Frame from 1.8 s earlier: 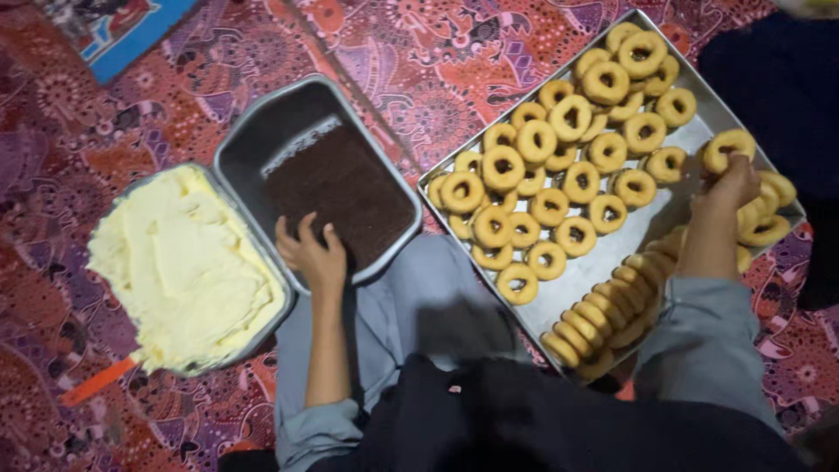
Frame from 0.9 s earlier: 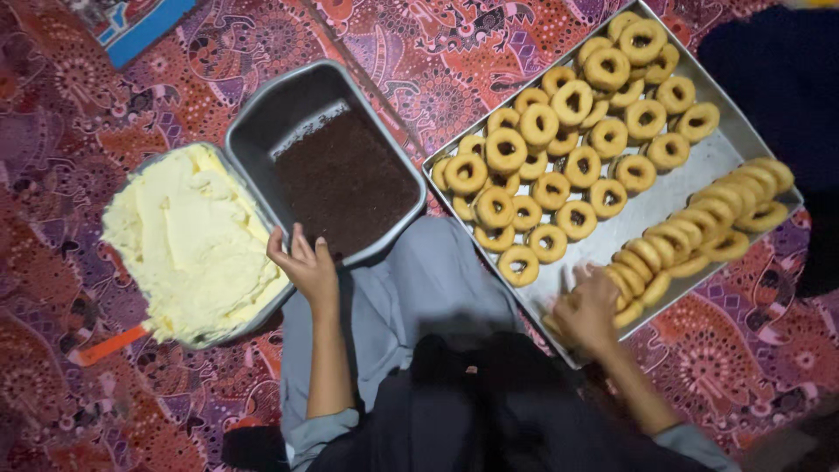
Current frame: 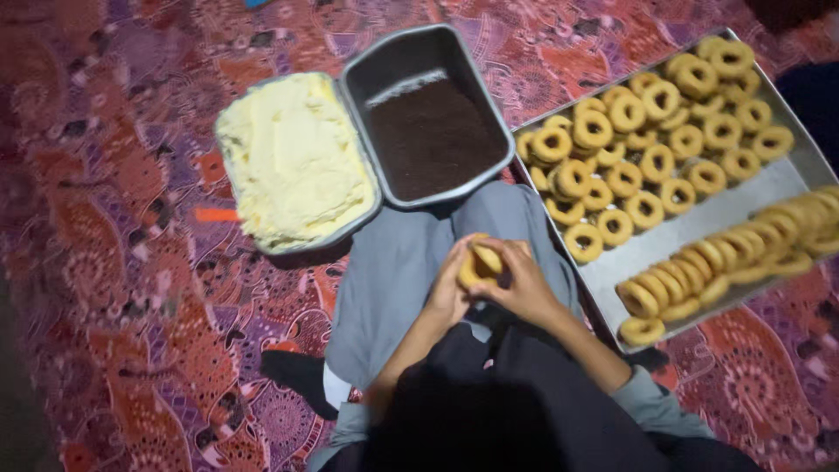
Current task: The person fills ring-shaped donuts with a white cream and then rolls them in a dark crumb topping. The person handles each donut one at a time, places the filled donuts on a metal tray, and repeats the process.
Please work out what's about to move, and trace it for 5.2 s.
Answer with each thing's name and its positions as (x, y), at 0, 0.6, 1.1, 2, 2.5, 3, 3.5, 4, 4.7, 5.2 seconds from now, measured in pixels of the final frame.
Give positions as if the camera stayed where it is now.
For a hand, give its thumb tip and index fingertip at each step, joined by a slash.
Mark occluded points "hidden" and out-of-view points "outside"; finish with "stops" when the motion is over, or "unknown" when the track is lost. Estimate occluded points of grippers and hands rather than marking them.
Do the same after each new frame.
golden ring donut: (471, 271) (311, 267) (240, 282) (293, 247) (306, 220) (395, 124) (419, 120) (477, 119) (610, 179) hidden
golden ring donut: (486, 256) (317, 249) (297, 174) (293, 229) (321, 215) (465, 122) (447, 115) (492, 124) (612, 176) (602, 174)
left hand: (458, 247)/(476, 235) (297, 257)/(314, 240) (219, 304)/(237, 278) (283, 250)/(299, 226) (303, 230)/(321, 210) (394, 138)/(397, 133) (404, 133)/(416, 124) (435, 138)/(441, 135) (363, 194)/(363, 181) (327, 232)/(327, 218)
right hand: (483, 284)/(498, 237) (330, 265)/(313, 245) (300, 195)/(285, 185) (303, 234)/(287, 225) (344, 227)/(319, 215) (461, 133)/(459, 126) (459, 113)/(456, 100) (503, 122)/(505, 113) (613, 172)/(628, 174) (451, 193)/(442, 200)

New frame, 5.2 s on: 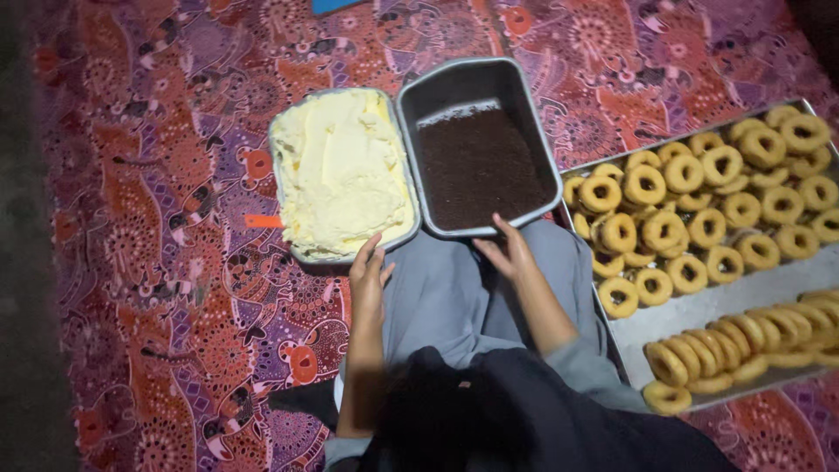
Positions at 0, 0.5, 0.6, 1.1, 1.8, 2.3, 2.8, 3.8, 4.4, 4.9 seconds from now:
gray tub of dark crumbs: (478, 147) (483, 134) (487, 133) (479, 135) (480, 146) stops
golden ring donut: (665, 363) (665, 363) (665, 363) (665, 363) (664, 362) (654, 336) (398, 270) (332, 254) (335, 251) (453, 186)
golden ring donut: (683, 358) (683, 358) (683, 358) (683, 358) (685, 356) (669, 338) (409, 268) (330, 202) (340, 228) (498, 177)
left hand: (379, 252)/(379, 237) (368, 257)/(369, 244) (370, 258)/(371, 244) (379, 258)/(383, 244) (412, 266)/(419, 253) (460, 280)/(468, 270) (378, 256)/(408, 240) (317, 264)/(330, 244) (316, 259)/(334, 239) (454, 193)/(449, 194)
right hand: (500, 225)/(490, 231) (490, 214)/(486, 210) (491, 215)/(489, 211) (496, 217)/(496, 215) (644, 369)/(667, 347) (644, 332)/(676, 327) (416, 257)/(418, 235) (336, 225)/(333, 212) (363, 253)/(350, 240) (499, 189)/(498, 179)

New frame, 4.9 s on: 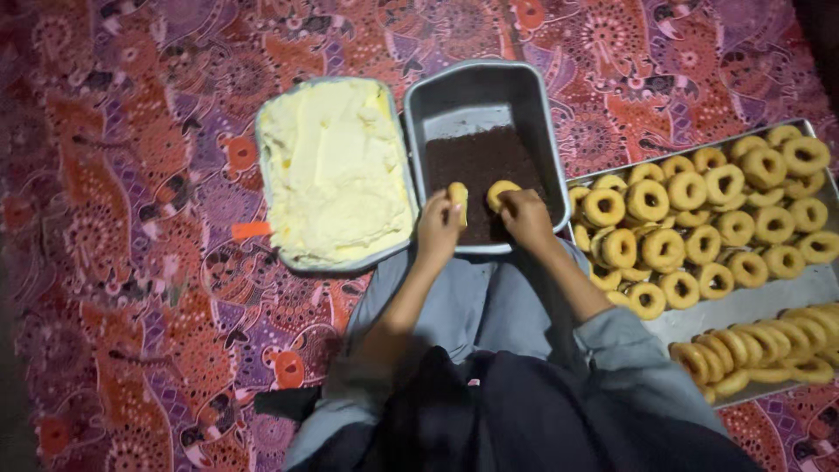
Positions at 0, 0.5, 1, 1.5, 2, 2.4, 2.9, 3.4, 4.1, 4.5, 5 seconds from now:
golden ring donut: (456, 203) (468, 201) (650, 217) (686, 241) hidden hidden hidden hidden hidden hidden hidden
golden ring donut: (503, 197) (478, 190) (672, 216) (698, 235) (689, 230) stops
golden ring donut: hidden (671, 375) (671, 375) (671, 375) (664, 381) (659, 370) (483, 294) (340, 285) (319, 272) (328, 270) (372, 262)
golden ring donut: hidden (709, 361) hidden hidden hidden (678, 359) (556, 300) (342, 290) (316, 214) (324, 210) (357, 251)
left hand: (455, 208)/(448, 208) (455, 202)/(465, 191) (489, 214)/(474, 188) (487, 216)/(477, 194) (482, 235)/(471, 212) (479, 255)/(469, 233) (468, 277)/(489, 267) (329, 285)/(350, 261) (301, 279)/(321, 257) (314, 277)/(330, 255) (364, 257)/(375, 240)
right hand: (502, 205)/(501, 195) (491, 210)/(493, 190) (668, 228)/(667, 224) (710, 241)/(713, 242) (653, 360)/(681, 344) (663, 357)/(662, 349) (545, 279)/(544, 257) (366, 291)/(364, 273) (342, 230)/(333, 218) (343, 229)/(336, 217) (387, 267)/(373, 254)

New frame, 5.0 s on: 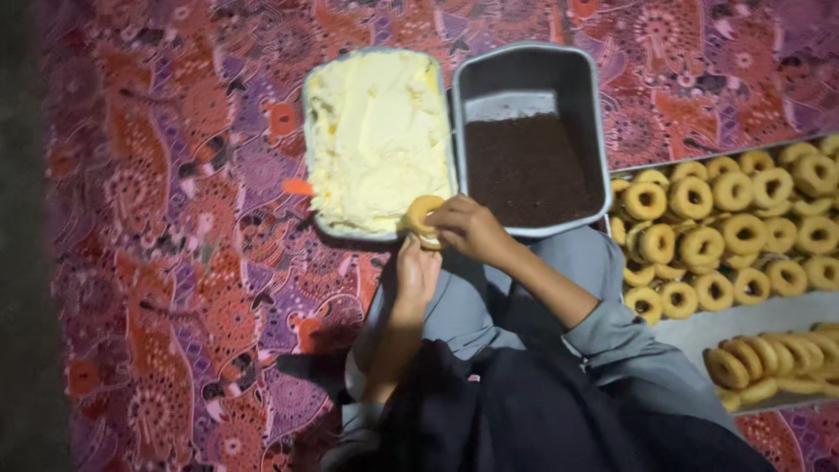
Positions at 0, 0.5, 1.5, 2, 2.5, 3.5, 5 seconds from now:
golden ring donut: (425, 233) (513, 172) (710, 227) (764, 229) hidden hidden hidden
golden ring donut: (427, 215) (563, 175) (744, 223) (789, 221) (778, 225) stops
golden ring donut: hidden hidden hidden hidden (741, 351) (472, 259) (352, 244)
golden ring donut: hidden hidden hidden hidden (780, 350) (490, 262) (333, 227)
left hand: (413, 229)/(424, 214) (510, 180)/(505, 174) (531, 191)/(524, 179) (523, 185)/(519, 176) (513, 200)/(511, 189) (450, 245)/(473, 234) (326, 252)/(346, 230)
right hand: (443, 238)/(432, 223) (570, 186)/(568, 175) (729, 241)/(731, 230) (787, 228)/(785, 232) (729, 349)/(763, 341) (496, 247)/(501, 233) (375, 251)/(356, 237)

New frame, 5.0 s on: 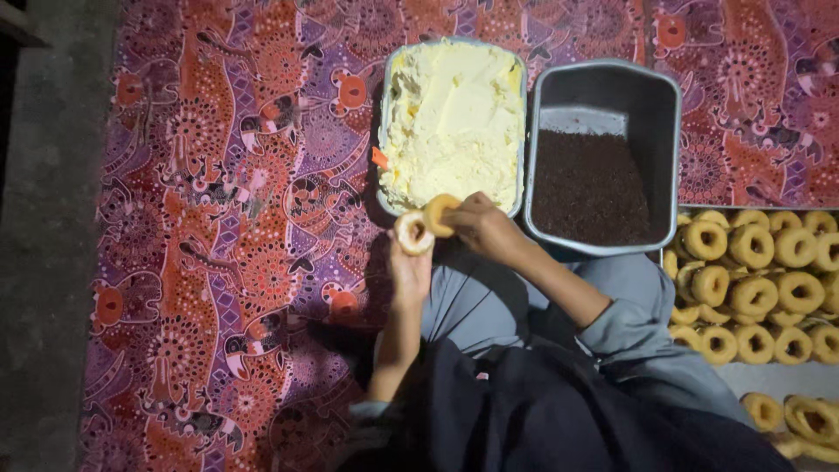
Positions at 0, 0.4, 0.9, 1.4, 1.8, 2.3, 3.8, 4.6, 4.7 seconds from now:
golden ring donut: (414, 232) (424, 234) (497, 231) (571, 199) (584, 205) (810, 262) hidden hidden hidden
golden ring donut: (443, 215) (470, 169) (516, 214) (616, 211) (597, 193) (838, 269) outside stops
golden ring donut: hidden hidden hidden hidden hidden hidden (696, 330) (407, 247) (397, 237)
golden ring donut: hidden hidden hidden hidden hidden hidden (714, 338) (426, 207) (428, 180)
left hand: (388, 234)/(410, 217) (399, 237)/(420, 219) (486, 224)/(499, 214) (571, 199)/(567, 194) (562, 201)/(579, 195) (590, 218)/(578, 188) (604, 293)/(605, 279) (383, 242)/(401, 229) (372, 237)/(394, 223)
right hand: (451, 245)/(437, 227) (459, 198)/(454, 180) (536, 232)/(535, 214) (630, 219)/(627, 208) (621, 216)/(635, 195) (821, 293)/(827, 284) (704, 354)/(718, 334) (429, 225)/(426, 213) (421, 202)/(418, 191)

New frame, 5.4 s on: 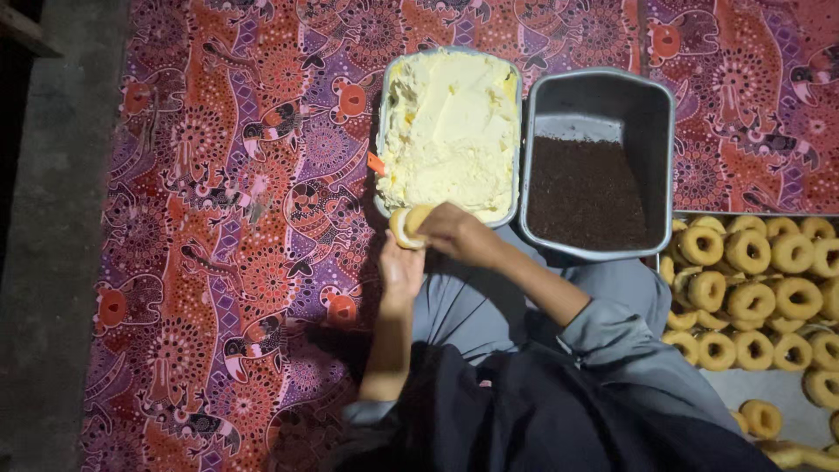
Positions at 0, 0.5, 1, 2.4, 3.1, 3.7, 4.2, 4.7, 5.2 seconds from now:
golden ring donut: (405, 228) (481, 227) (575, 203) hidden hidden hidden hidden hidden hidden
golden ring donut: (421, 222) (505, 214) (616, 220) (696, 340) stops
golden ring donut: hidden hidden hidden hidden outside (558, 273) (407, 248) (400, 250) (409, 243)
golden ring donut: hidden hidden outside outside outside (632, 310) (424, 245) (398, 230) (444, 179)
left hand: (387, 232)/(406, 218) (464, 223)/(479, 211) (577, 209)/(569, 203) (575, 222)/(570, 208) (604, 220)/(603, 209) (547, 246)/(577, 246) (391, 243)/(414, 227) (376, 241)/(402, 224) (381, 241)/(407, 225)
right hand: (429, 242)/(424, 229) (520, 231)/(520, 218) (635, 225)/(624, 211) (798, 386)/(789, 384) outside (634, 299)/(635, 280) (427, 267)/(430, 244) (416, 249)/(410, 234) (430, 214)/(430, 197)

